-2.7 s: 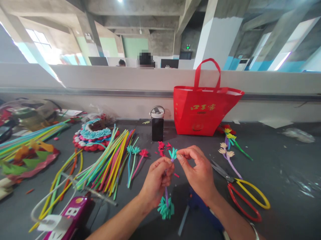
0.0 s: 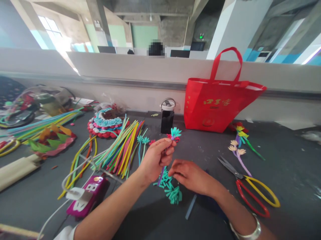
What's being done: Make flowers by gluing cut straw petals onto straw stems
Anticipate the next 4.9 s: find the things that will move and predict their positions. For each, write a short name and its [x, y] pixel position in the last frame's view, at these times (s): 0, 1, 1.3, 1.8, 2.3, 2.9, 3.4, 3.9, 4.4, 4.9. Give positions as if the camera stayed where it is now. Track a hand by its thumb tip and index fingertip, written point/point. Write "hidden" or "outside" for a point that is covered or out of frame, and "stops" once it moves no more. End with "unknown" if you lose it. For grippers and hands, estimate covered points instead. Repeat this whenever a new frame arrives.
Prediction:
teal straw flower with purple stem: [174, 137] [180, 143] [181, 144] [183, 145] [183, 145] [184, 146] [184, 146] [183, 146] [180, 140] [180, 141]
left hand: [173, 141]/[175, 146] [179, 147]/[180, 153] [180, 148]/[180, 153] [180, 148]/[181, 153] [180, 148]/[180, 153] [182, 150]/[181, 154] [182, 152]/[181, 155] [181, 151]/[180, 154] [178, 145]/[178, 150] [179, 146]/[180, 149]
right hand: [176, 174]/[169, 179] [190, 147]/[186, 146] [191, 146]/[188, 144] [193, 146]/[190, 144] [195, 147]/[191, 145] [194, 147]/[190, 145] [194, 147]/[191, 145] [194, 146]/[192, 143] [200, 142]/[199, 141] [193, 145]/[191, 143]

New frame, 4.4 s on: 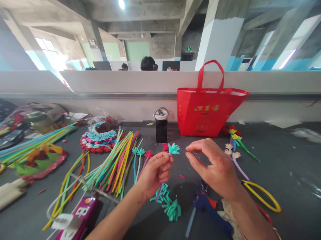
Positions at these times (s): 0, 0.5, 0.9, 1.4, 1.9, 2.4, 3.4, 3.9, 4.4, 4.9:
right hand: [191, 153]/[188, 153] [184, 156]/[182, 155] [184, 157]/[182, 156] [184, 156]/[182, 157] [199, 150]/[198, 151] [271, 130]/[269, 134] [188, 155]/[189, 160] [185, 155]/[184, 154] [184, 156]/[183, 160] [183, 158]/[181, 162]

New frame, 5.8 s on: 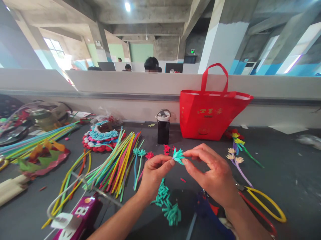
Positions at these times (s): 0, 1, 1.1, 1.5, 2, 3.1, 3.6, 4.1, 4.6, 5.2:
teal straw flower with purple stem: [178, 157] [178, 159] [177, 159] [176, 159] [167, 157] [172, 155] [173, 157] stops
left hand: [174, 162]/[174, 163] [176, 163]/[175, 165] [175, 162]/[175, 165] [174, 162]/[174, 165] [167, 162]/[166, 164] [171, 161]/[170, 163] [173, 164]/[172, 165] stops
right hand: [186, 160]/[185, 159] [185, 160]/[182, 161] [184, 161]/[181, 163] [183, 162]/[179, 162] [192, 162]/[188, 162] [179, 164]/[177, 162] [181, 161]/[180, 163] [178, 163]/[177, 160] [179, 163]/[177, 160] [182, 159]/[181, 162]

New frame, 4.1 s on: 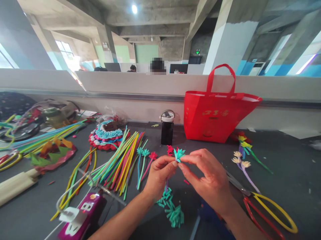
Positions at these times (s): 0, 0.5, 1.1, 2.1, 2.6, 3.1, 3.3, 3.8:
left hand: [178, 163]/[177, 163] [179, 165]/[178, 165] [179, 165]/[179, 164] [173, 157]/[176, 160] [174, 158]/[177, 162] [176, 161]/[176, 164] stops
right hand: [183, 164]/[182, 161] [184, 163]/[182, 161] [187, 160]/[187, 163] [191, 158]/[190, 160] [187, 159]/[185, 158] [189, 158]/[187, 157] [188, 159]/[187, 158] [185, 160]/[183, 159]

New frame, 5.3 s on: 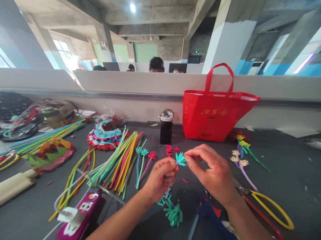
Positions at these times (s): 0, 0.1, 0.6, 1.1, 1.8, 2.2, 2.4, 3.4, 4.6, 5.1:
teal straw flower with purple stem: [180, 160] [179, 159] [177, 157] [177, 159] [171, 152] [175, 154] [176, 156] [140, 173] [155, 233] [135, 223]
left hand: [177, 164]/[175, 171] [175, 163]/[174, 169] [174, 162]/[173, 168] [174, 163]/[173, 170] [169, 158]/[171, 163] [172, 159]/[174, 166] [173, 161]/[174, 168] [139, 183]/[138, 182] outside outside/[140, 234]
right hand: [189, 157]/[187, 159] [190, 158]/[188, 158] [185, 161]/[183, 161] [185, 160]/[184, 162] [184, 158]/[183, 158] [184, 159]/[182, 160] [185, 158]/[184, 161] [193, 167]/[191, 163] outside unknown

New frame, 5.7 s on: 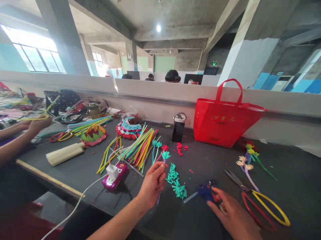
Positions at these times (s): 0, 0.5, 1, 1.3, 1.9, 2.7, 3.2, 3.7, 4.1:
teal straw flower with purple stem: [165, 159] [176, 148] [173, 149] [174, 147] [177, 149] stops
blue hot glue gun: [206, 193] [211, 199] [216, 169] [196, 166] [195, 175] [193, 176] stops
left hand: [165, 164]/[165, 168] [175, 154]/[173, 156] [171, 154]/[171, 157] [171, 154]/[171, 157] [174, 155]/[173, 159] stops
right hand: [211, 201]/[212, 191] [213, 202]/[212, 194] [205, 176]/[203, 171] [188, 167]/[188, 164] [188, 175]/[187, 174] unknown

